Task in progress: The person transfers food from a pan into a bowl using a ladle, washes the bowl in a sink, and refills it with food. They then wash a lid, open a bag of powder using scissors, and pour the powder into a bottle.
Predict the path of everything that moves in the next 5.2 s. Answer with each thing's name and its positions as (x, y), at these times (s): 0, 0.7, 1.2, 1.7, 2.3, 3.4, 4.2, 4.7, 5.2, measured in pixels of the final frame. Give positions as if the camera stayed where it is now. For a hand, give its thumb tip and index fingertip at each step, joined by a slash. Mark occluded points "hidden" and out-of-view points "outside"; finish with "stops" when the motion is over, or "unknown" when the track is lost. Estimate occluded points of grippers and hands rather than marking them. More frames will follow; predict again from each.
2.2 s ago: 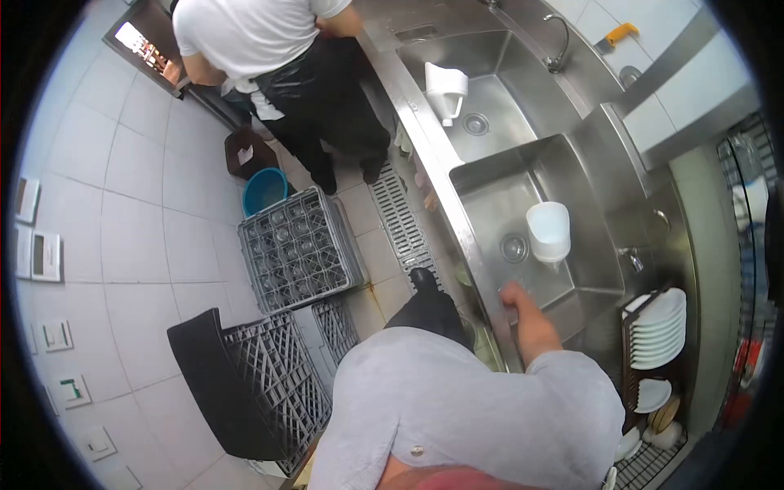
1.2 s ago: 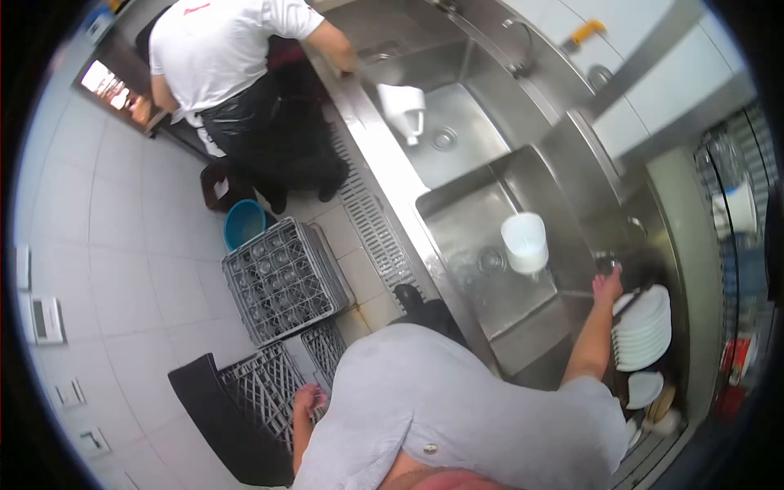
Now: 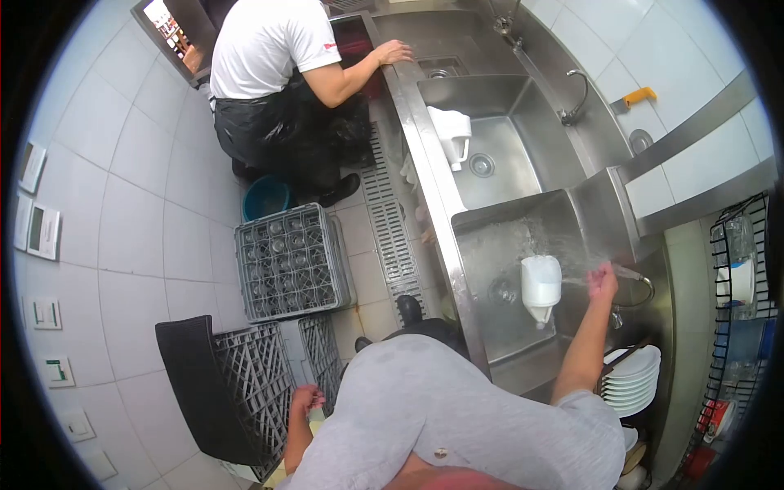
left hand: (315, 387)/(319, 387) (317, 380)/(318, 382) (312, 384)/(313, 384) (314, 379)/(317, 381) (317, 379)/(320, 382) (317, 381)/(320, 384) (329, 424)/(333, 427) (330, 437)/(336, 437) (377, 446)/(377, 445)
right hand: (606, 264)/(604, 264) (600, 264)/(598, 260) (620, 318)/(625, 314) (602, 312)/(589, 317) (565, 282)/(562, 286) (525, 249)/(524, 252) (354, 240)/(360, 223) (340, 259)/(343, 241) (384, 256)/(377, 250)

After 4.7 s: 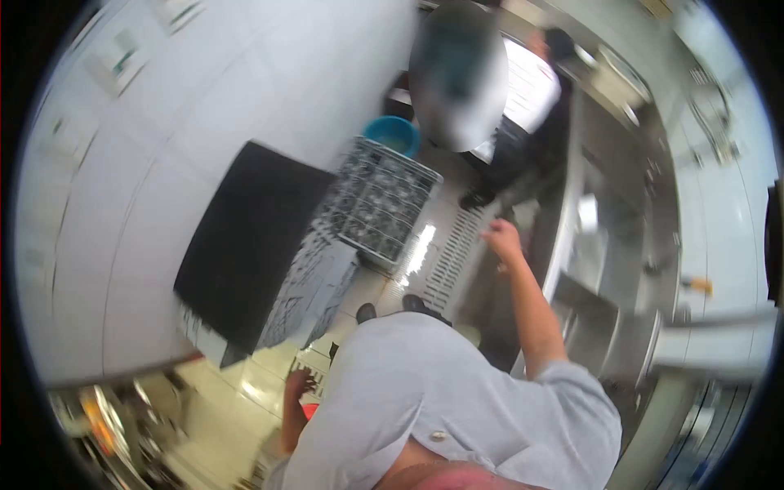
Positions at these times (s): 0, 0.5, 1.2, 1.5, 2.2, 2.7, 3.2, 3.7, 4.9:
left hand: (310, 369)/(312, 372) (341, 405)/(339, 404) (315, 425)/(321, 424) (280, 424)/(287, 422) (268, 399)/(270, 401) (270, 397)/(272, 403) (274, 372)/(285, 374) (352, 306)/(356, 307) (337, 337)/(343, 335)
right hand: (485, 234)/(493, 223) (488, 258)/(484, 249) (371, 312)/(369, 312) (351, 324)/(340, 333) outside outside (406, 360)/(398, 356) (394, 317)/(399, 293) (492, 217)/(493, 223)

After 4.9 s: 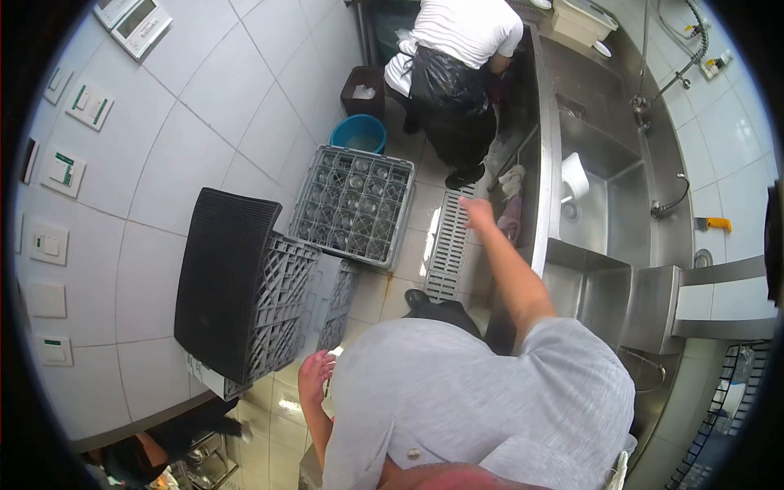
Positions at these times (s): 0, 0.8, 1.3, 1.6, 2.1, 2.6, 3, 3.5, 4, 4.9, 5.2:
clear plastic bag of white powder: hidden (479, 144) (455, 199) (383, 294) (281, 438) outside outside outside outside outside hidden
left hand: (317, 355)/(325, 352) (315, 381)/(323, 382) (306, 416)/(313, 411) (296, 428)/(303, 422) (281, 462)/(284, 448) outside outside outside outside outside unknown
right hand: (459, 199)/(464, 204) (487, 149)/(493, 128) (457, 213)/(447, 194) (380, 316)/(379, 308) (272, 453)/(271, 446) outside outside outside outside unknown

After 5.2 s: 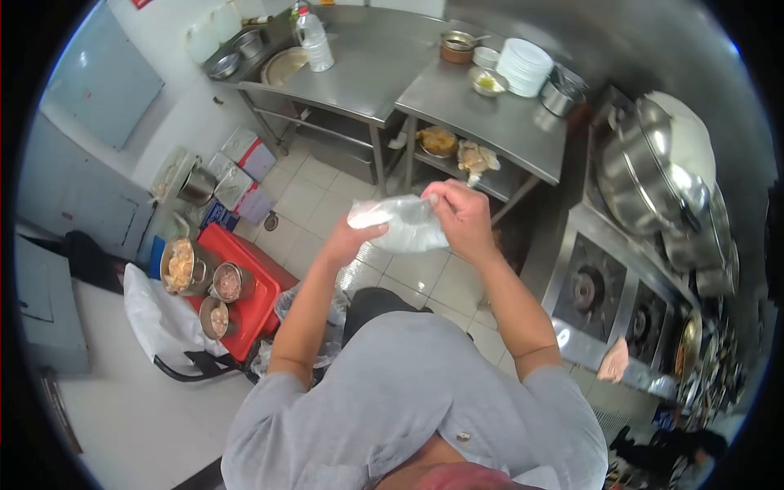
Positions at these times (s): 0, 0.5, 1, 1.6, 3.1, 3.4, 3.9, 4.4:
clear plastic bag of white powder: (402, 225) (367, 97) (373, 90) stops
red bottle cap: (303, 11) (303, 11) (303, 11) (303, 11) hidden (329, 5) (436, 91) (441, 93)
left hand: (384, 229)/(383, 209) (358, 92)/(358, 89) (362, 72)/(361, 75) (305, 26)/(296, 21) (312, 33)/(305, 37) (308, 34)/(304, 34) (350, 47)/(357, 40) (386, 71)/(391, 74)
right hand: (435, 197)/(429, 195) (385, 60)/(382, 62) (386, 55)/(384, 58) (308, 7)/(317, 5) (306, 9)/(307, 10) (321, 5)/(328, 2) (426, 83)/(431, 79) (408, 84)/(411, 82)

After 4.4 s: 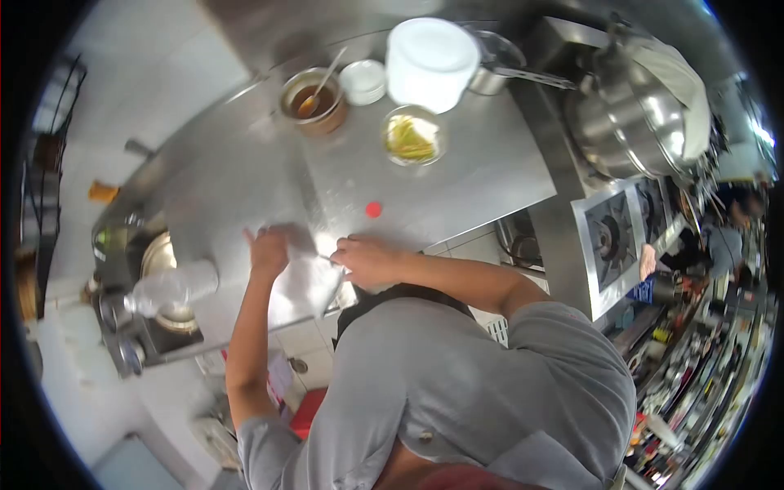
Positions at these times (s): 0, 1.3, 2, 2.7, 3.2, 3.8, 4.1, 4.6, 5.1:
dark-handled kitchen scissors: hidden (493, 32) (505, 50) (400, 190) (279, 333) (310, 279) (304, 313) stops
left hand: (283, 245)/(288, 236) (352, 304)/(332, 295) (354, 304)/(337, 295) (372, 225)/(383, 203) (297, 254)/(311, 253) (327, 295)/(319, 290) (316, 318)/(304, 320) (264, 315)/(273, 319) (265, 308)/(272, 318)
right hand: (352, 268)/(347, 256) (487, 45)/(485, 43) (489, 39)/(487, 32) (433, 119)/(432, 119) (353, 258)/(349, 243) (370, 246)/(379, 232) (342, 274)/(331, 262) (294, 279)/(295, 272) (289, 268)/(284, 264)

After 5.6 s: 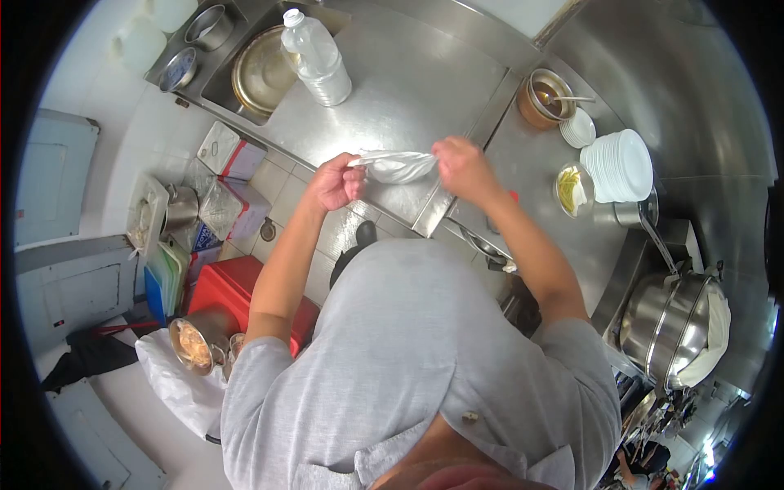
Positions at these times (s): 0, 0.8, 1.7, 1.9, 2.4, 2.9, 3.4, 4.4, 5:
dark-handled kitchen scissors: (492, 224) hidden (492, 198) (492, 200) (486, 208) (477, 207) (454, 185) (449, 181) (443, 167)
left hand: (355, 154)/(354, 166) (380, 162)/(379, 163) (412, 150)/(410, 148) (416, 150)/(414, 149) (411, 150)/(412, 147) (427, 145)/(428, 143) (428, 142)/(425, 139) (423, 145)/(420, 142) (429, 133)/(424, 132)
right hand: (443, 156)/(438, 154) (441, 155)/(437, 153) (499, 226)/(512, 220) (499, 228)/(510, 221) (478, 230)/(504, 225) (472, 229)/(492, 211) (451, 211)/(468, 197) (448, 203)/(469, 196) (441, 187)/(468, 181)

